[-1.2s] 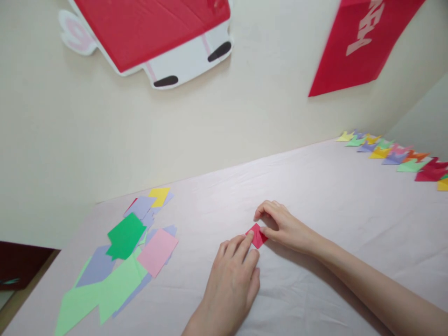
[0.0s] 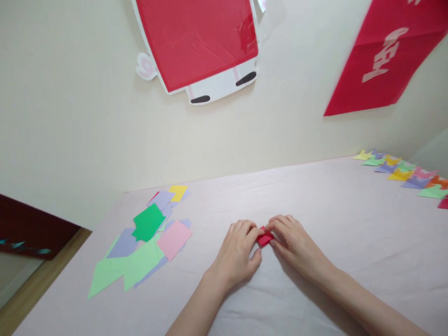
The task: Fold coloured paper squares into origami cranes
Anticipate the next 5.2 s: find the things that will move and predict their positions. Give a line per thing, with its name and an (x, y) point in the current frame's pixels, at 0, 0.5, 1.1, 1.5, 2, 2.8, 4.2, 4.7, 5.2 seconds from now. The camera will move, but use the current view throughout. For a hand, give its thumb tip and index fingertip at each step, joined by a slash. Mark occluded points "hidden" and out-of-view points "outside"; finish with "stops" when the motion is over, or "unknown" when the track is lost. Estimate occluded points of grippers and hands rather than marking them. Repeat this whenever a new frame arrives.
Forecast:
red folded origami paper: (265, 237) (263, 238) (263, 237) (263, 235) (263, 235) (262, 235) (262, 236) (262, 233) (259, 228)
left hand: (257, 249)/(267, 236) (266, 248)/(264, 240) (258, 238)/(259, 243) (258, 237)/(259, 242) (257, 237)/(259, 242) (255, 239)/(260, 238) (252, 244)/(264, 231) (261, 235)/(262, 230) (253, 237)/(265, 231)
right hand: (274, 238)/(266, 237) (270, 242)/(265, 242) (268, 235)/(271, 239) (268, 234)/(270, 238) (267, 233)/(270, 237) (265, 237)/(263, 236) (280, 236)/(270, 233) (267, 229)/(266, 234) (272, 231)/(263, 236)

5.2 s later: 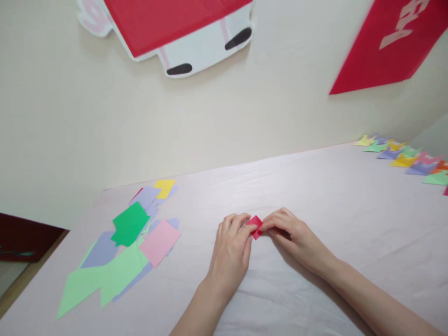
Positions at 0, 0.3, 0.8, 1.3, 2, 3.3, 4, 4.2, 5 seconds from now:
left hand: (248, 237)/(262, 229) (246, 250)/(264, 238) (244, 250)/(264, 240) (249, 249)/(261, 245) (254, 254)/(266, 242) (254, 252)/(266, 243) (254, 252)/(266, 241) (255, 252)/(266, 242) (251, 257)/(268, 239)
right hand: (270, 230)/(260, 236) (265, 233)/(263, 240) (272, 228)/(260, 234) (263, 232)/(264, 237) (259, 228)/(264, 230) (263, 220)/(264, 223) (264, 230)/(260, 225) (272, 228)/(260, 225) (275, 217)/(267, 210)

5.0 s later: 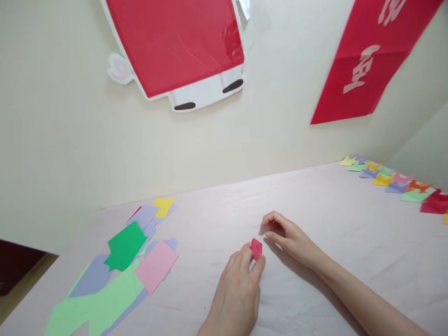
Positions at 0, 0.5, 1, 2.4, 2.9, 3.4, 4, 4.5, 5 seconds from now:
red folded origami paper: (256, 248) (262, 258) (257, 261) (257, 256) stops
left hand: (250, 278)/(266, 259) (254, 274)/(268, 258) (258, 275)/(263, 262) (248, 256)/(252, 259) (247, 255)/(251, 256) (248, 256)/(252, 257) stops
right hand: (271, 235)/(264, 228) (272, 261)/(262, 247) (264, 262)/(262, 264) (264, 251)/(266, 257) (268, 249)/(265, 256) (261, 254)/(262, 258) stops

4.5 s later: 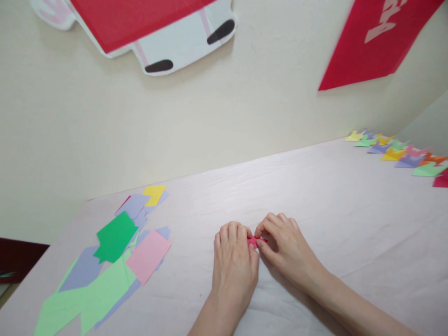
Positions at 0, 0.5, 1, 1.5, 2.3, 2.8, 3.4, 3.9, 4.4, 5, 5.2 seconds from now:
red folded origami paper: (254, 243) (255, 241) (253, 243) (253, 244) (244, 237) (245, 237) (251, 232) (254, 237) (249, 239) (245, 242) (245, 242)
left hand: (245, 245)/(252, 243) (246, 244)/(252, 242) (249, 243)/(253, 242) (239, 252)/(251, 239) (239, 227)/(241, 234) (246, 235)/(249, 235) (246, 233)/(245, 237) (248, 235)/(249, 238) (241, 239)/(245, 235) (234, 251)/(248, 245) (241, 247)/(248, 247)
right hand: (261, 239)/(258, 241) (261, 241)/(258, 242) (268, 241)/(259, 242) (272, 243)/(259, 243) (250, 232)/(251, 241) (252, 234)/(252, 242) (256, 226)/(252, 225) (255, 234)/(257, 239) (256, 230)/(254, 231) (253, 239)/(251, 247) (256, 239)/(251, 247)

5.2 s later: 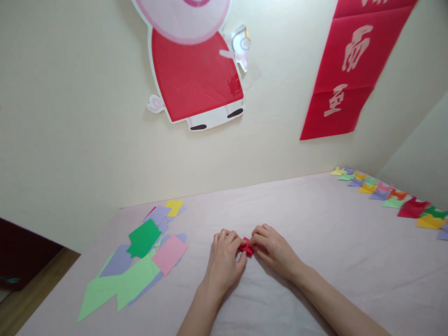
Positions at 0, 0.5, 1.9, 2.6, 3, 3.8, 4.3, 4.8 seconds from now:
red folded origami paper: (246, 247) (250, 245) (251, 247) (245, 245) (245, 245) (246, 245) (245, 243) (246, 231)
left hand: (243, 251)/(248, 251) (245, 241)/(248, 245) (245, 241)/(247, 243) (242, 234)/(245, 237) (241, 237)/(247, 238) (244, 234)/(245, 239) (241, 234)/(246, 237) (242, 226)/(239, 220)
right hand: (254, 245)/(250, 251) (258, 237)/(253, 241) (252, 237)/(251, 243) (251, 240)/(248, 240) (248, 240)/(249, 241) (247, 240)/(248, 240) (247, 238)/(247, 240) (250, 226)/(253, 231)

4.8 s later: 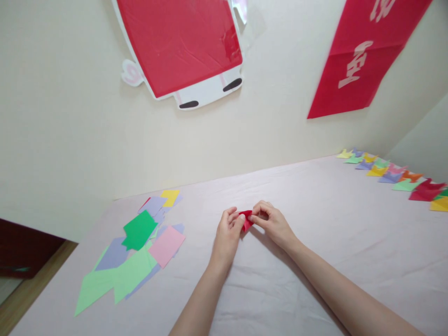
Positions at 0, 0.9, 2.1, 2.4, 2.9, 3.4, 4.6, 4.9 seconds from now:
left hand: (242, 215)/(238, 209) (245, 218)/(248, 218) (253, 228)/(254, 226) (254, 225)/(255, 225) (247, 218)/(248, 225) (244, 216)/(247, 223) (251, 218)/(252, 224) (249, 223)/(255, 225)

